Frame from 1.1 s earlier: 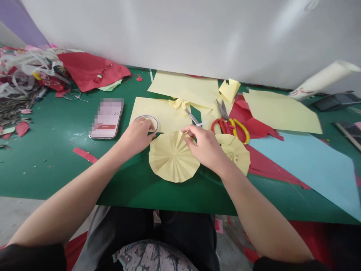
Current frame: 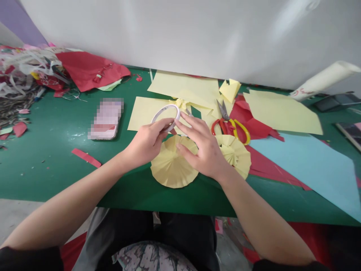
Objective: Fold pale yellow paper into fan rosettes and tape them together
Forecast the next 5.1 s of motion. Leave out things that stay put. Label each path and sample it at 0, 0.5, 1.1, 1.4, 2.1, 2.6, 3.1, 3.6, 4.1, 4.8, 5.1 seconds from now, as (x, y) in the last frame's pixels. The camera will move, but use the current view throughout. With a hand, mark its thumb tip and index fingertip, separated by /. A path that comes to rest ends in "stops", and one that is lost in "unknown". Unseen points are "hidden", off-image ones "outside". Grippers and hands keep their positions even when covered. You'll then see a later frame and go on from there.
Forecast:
thin white tape roll: (165, 120) (166, 118) (164, 118) (166, 120) (166, 117) (173, 121) (173, 120) (161, 116) (150, 127) stops
left hand: (164, 132)/(176, 123) (163, 132)/(174, 128) (164, 131)/(169, 130) (167, 132)/(168, 131) (163, 129)/(171, 127) (174, 136)/(175, 136) (174, 139)/(178, 140) (163, 130)/(167, 128) (158, 131)/(159, 134) (165, 140)/(169, 139) (172, 138)/(175, 136)
right hand: (178, 143)/(173, 121) (180, 142)/(176, 121) (179, 144)/(178, 137) (186, 137)/(185, 130) (190, 133)/(188, 133) (183, 138)/(176, 134) (183, 142)/(180, 143) (180, 145)/(179, 147) (184, 139)/(185, 112) (181, 151)/(170, 141) (180, 142)/(175, 131)

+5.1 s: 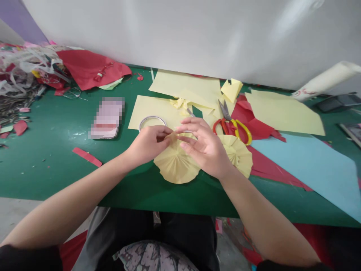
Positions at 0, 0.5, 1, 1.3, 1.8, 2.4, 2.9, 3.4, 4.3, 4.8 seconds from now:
pale yellow pleated paper rosette: (177, 157) (181, 157) (182, 159) (183, 161) (181, 157) (182, 159) (182, 159) (181, 159) (176, 159) (179, 162)
left hand: (174, 138)/(177, 136) (176, 141)/(180, 137) (178, 142)/(182, 138) (179, 142)/(184, 139) (175, 142)/(180, 139) (173, 142)/(182, 137) (173, 144)/(183, 136) (174, 141)/(182, 133) (175, 141)/(174, 146) (173, 142)/(175, 143)
right hand: (182, 142)/(178, 131) (179, 140)/(178, 140) (178, 141)/(178, 139) (179, 139)/(180, 139) (180, 137)/(185, 137) (178, 139)/(186, 141) (178, 137)/(187, 140) (180, 138)/(189, 140) (180, 140)/(185, 144) (185, 140)/(185, 145)

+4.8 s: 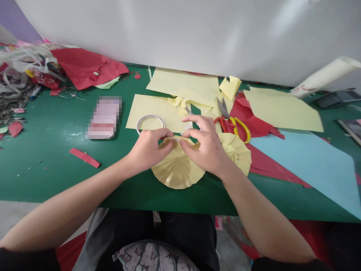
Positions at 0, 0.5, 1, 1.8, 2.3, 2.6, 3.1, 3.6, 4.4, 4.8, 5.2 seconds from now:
pale yellow pleated paper rosette: (178, 161) (177, 159) (178, 162) (180, 164) (181, 165) (179, 164) (170, 155) (174, 167) stops
thin white tape roll: (151, 126) (151, 126) (151, 126) (151, 126) (151, 126) (151, 126) (151, 126) (150, 126) (155, 120) (166, 119) (166, 118)
left hand: (171, 141)/(173, 142) (171, 141)/(173, 142) (175, 144)/(178, 146) (175, 146)/(177, 150) (175, 145)/(176, 148) (172, 145)/(174, 147) (160, 139)/(160, 140) (147, 125)/(157, 127) (157, 127)/(158, 128) (167, 130)/(176, 120) (165, 130)/(173, 126)
right hand: (183, 138)/(183, 144) (181, 137)/(183, 140) (180, 142)/(181, 148) (181, 145)/(182, 151) (181, 144)/(181, 150) (185, 141)/(183, 148) (208, 125)/(206, 134) (201, 126)/(195, 123) (185, 135)/(172, 128) (180, 139)/(173, 117) (181, 139)/(174, 121)

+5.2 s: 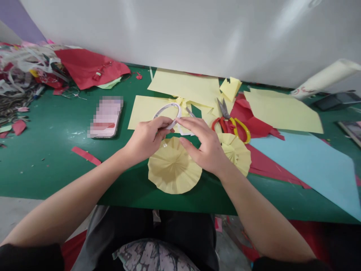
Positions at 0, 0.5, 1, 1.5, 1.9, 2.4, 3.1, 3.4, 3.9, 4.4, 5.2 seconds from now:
pale yellow pleated paper rosette: (175, 166) (175, 166) (175, 166) (175, 166) (175, 166) (175, 166) (175, 166) (175, 166) (175, 138) (173, 140) (181, 151)
thin white tape roll: (167, 117) (165, 121) (158, 111) (170, 123) (167, 123) (160, 136) (142, 116) (147, 122) stops
left hand: (166, 130)/(173, 125) (171, 130)/(169, 130) (160, 124)/(166, 122) (173, 136)/(173, 138) (172, 139)/(170, 143) (169, 124)/(167, 132) (156, 116)/(155, 123) (156, 124)/(155, 127) (161, 113)/(164, 123) (159, 129)/(161, 125) (174, 138)/(174, 133)
right hand: (181, 138)/(175, 120) (188, 130)/(187, 134) (192, 128)/(195, 126) (184, 135)/(178, 135) (182, 141)/(177, 140) (179, 144)/(176, 147) (181, 139)/(181, 144) (168, 162)/(169, 126) (197, 128)/(209, 102) (206, 116)/(216, 97) (181, 137)/(180, 137)

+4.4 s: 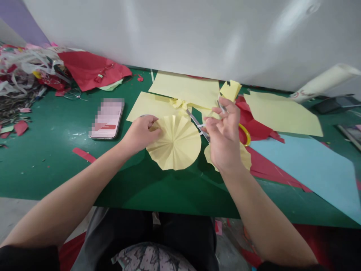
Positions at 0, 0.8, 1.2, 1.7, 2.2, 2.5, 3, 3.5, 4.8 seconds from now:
pale yellow pleated paper rosette: (174, 142) (182, 153) (184, 154) (187, 155) (188, 157) (187, 158) (187, 159) (181, 158) (182, 162)
left hand: (160, 131)/(163, 127) (175, 140)/(175, 136) (174, 139)/(181, 135) (176, 138)/(179, 135) (176, 143)/(184, 140) (176, 143)/(184, 140) (174, 144)/(184, 139) (171, 141)/(177, 138) (182, 141)/(179, 144)
right hand: (207, 119)/(217, 100) (182, 139)/(181, 139) (181, 138)/(180, 140) (180, 141)/(181, 142) (179, 142)/(180, 142) (179, 141)/(180, 142) (181, 140)/(182, 139) (179, 139)/(187, 139) (173, 147)/(183, 144)

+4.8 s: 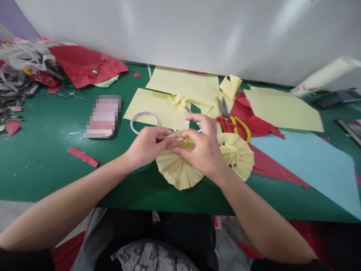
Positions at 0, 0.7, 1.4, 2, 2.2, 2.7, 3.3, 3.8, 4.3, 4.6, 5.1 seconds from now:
pale yellow pleated paper rosette: (180, 161) (175, 160) (179, 153) (182, 153) (184, 155) (182, 161) (182, 161) (181, 156) stops
left hand: (180, 138)/(177, 142) (174, 140)/(177, 139) (173, 137)/(168, 138) (174, 133)/(169, 148) (171, 133)/(170, 141) (175, 138)/(175, 144) (178, 140)/(176, 147) (179, 140)/(176, 148) (179, 141)/(176, 148) (179, 141)/(177, 147) (178, 138)/(175, 146)
right hand: (171, 145)/(181, 142) (177, 139)/(182, 141) (183, 135)/(183, 138) (181, 136)/(182, 140) (180, 136)/(183, 141) (177, 140)/(181, 148) (178, 144)/(181, 154) stops

